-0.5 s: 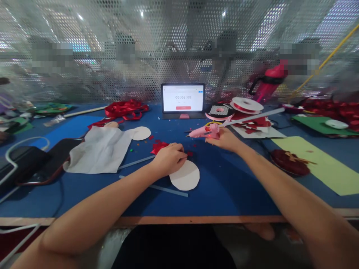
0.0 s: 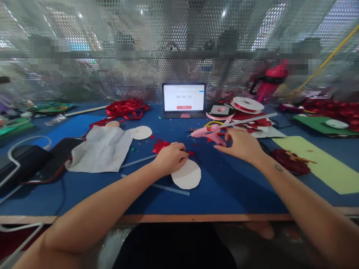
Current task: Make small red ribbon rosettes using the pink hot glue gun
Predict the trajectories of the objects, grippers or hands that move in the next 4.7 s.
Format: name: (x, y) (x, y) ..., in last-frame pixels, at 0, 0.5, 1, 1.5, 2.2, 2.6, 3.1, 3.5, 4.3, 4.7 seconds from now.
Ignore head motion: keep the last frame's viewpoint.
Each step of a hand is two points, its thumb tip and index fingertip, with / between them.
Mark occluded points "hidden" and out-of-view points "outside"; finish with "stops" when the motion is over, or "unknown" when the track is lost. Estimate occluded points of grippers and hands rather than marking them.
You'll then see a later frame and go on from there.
left hand: (187, 156)/(187, 159) (186, 157)/(186, 160) (186, 157)/(186, 160) (184, 154)/(187, 151) (187, 152)/(188, 152) (187, 149)/(189, 149) (189, 153)/(192, 154) stops
right hand: (216, 146)/(226, 142) (196, 152)/(197, 154) (197, 152)/(196, 154) (196, 151)/(197, 152) (195, 152)/(196, 153) (200, 146)/(199, 147) (198, 154)/(195, 151) (199, 150)/(196, 154) (199, 152)/(198, 156) (201, 153)/(196, 151)

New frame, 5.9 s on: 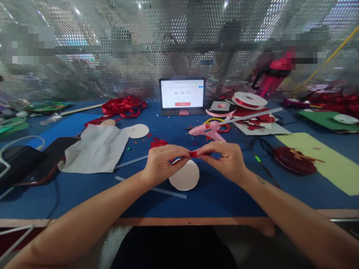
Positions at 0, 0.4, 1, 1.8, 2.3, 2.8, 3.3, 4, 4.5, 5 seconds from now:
right hand: (199, 155)/(196, 157) (199, 156)/(197, 160) (200, 156)/(199, 160) (200, 156)/(201, 163) (200, 156)/(202, 159) (200, 157)/(200, 157) (203, 155)/(193, 155) (200, 156)/(192, 153) (199, 157)/(194, 158) (196, 156)/(193, 153)

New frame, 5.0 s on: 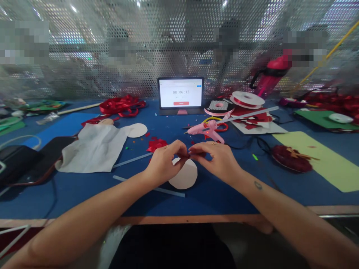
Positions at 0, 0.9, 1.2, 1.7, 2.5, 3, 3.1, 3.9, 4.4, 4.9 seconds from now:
small red ribbon rosette: (188, 155) (188, 156) (189, 157) (189, 153) (174, 144) hidden hidden hidden hidden hidden
small red ribbon rosette: hidden hidden hidden hidden hidden hidden hidden (160, 145) (163, 145) (176, 154)
left hand: (183, 157)/(185, 155) (188, 157)/(182, 152) (188, 158)/(181, 150) (191, 155)/(190, 153) (178, 142)/(178, 139) (166, 131)/(167, 132) (163, 136)/(163, 136) (157, 149)/(155, 150) (166, 144)/(165, 145) (183, 155)/(178, 155)
right hand: (194, 155)/(190, 152) (192, 155)/(192, 157) (192, 156)/(192, 158) (193, 153)/(194, 154) (199, 145)/(197, 145) (200, 145)/(198, 145) (204, 142)/(206, 151) (220, 125)/(226, 125) (202, 138)/(207, 139) (202, 133)/(208, 140)

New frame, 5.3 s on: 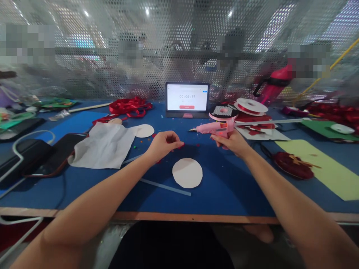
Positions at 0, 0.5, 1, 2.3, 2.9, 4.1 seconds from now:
pink hot glue gun: (215, 128) (212, 138) (205, 144) (203, 145) (203, 145) hidden
small red ribbon rosette: (181, 146) (182, 149) (181, 151) stops
left hand: (185, 144)/(179, 144) (181, 153)/(181, 152) (174, 154)/(178, 154) (180, 154)/(177, 154) stops
right hand: (211, 137)/(214, 141) (208, 146)/(212, 147) (203, 153)/(205, 152) (200, 153)/(215, 155) (202, 152)/(216, 154) unknown

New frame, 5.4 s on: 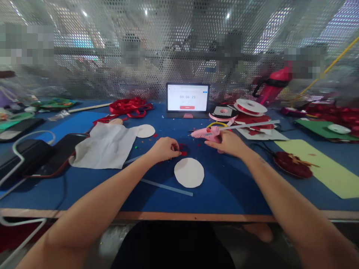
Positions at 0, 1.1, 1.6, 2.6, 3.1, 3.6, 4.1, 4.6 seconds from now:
small red ribbon rosette: (183, 153) (182, 152) (195, 142) (193, 144) (194, 144) stops
left hand: (181, 154)/(178, 153) (181, 154)/(178, 153) (191, 148)/(187, 143) (190, 145)/(190, 146) (190, 146)/(191, 145) (191, 146)/(193, 146) (191, 147)/(193, 149) (192, 147)/(194, 150)
right hand: (207, 142)/(216, 142) (188, 151)/(190, 154) (202, 142)/(202, 142) (201, 146)/(199, 145) (201, 140)/(200, 140) (202, 144)/(199, 146) (201, 144)/(201, 142) (198, 148)/(196, 144)

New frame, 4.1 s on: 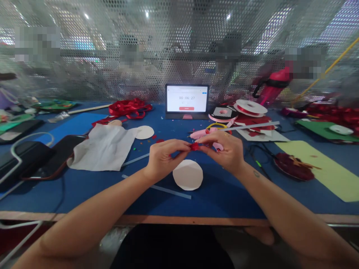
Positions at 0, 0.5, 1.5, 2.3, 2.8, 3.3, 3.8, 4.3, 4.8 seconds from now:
right hand: (199, 146)/(199, 144) (196, 150)/(194, 147) (197, 148)/(194, 147) (197, 146)/(194, 145) (197, 147)/(194, 145) (196, 147)/(194, 144) (197, 146)/(195, 142) (198, 149)/(194, 151) (202, 148)/(198, 151)

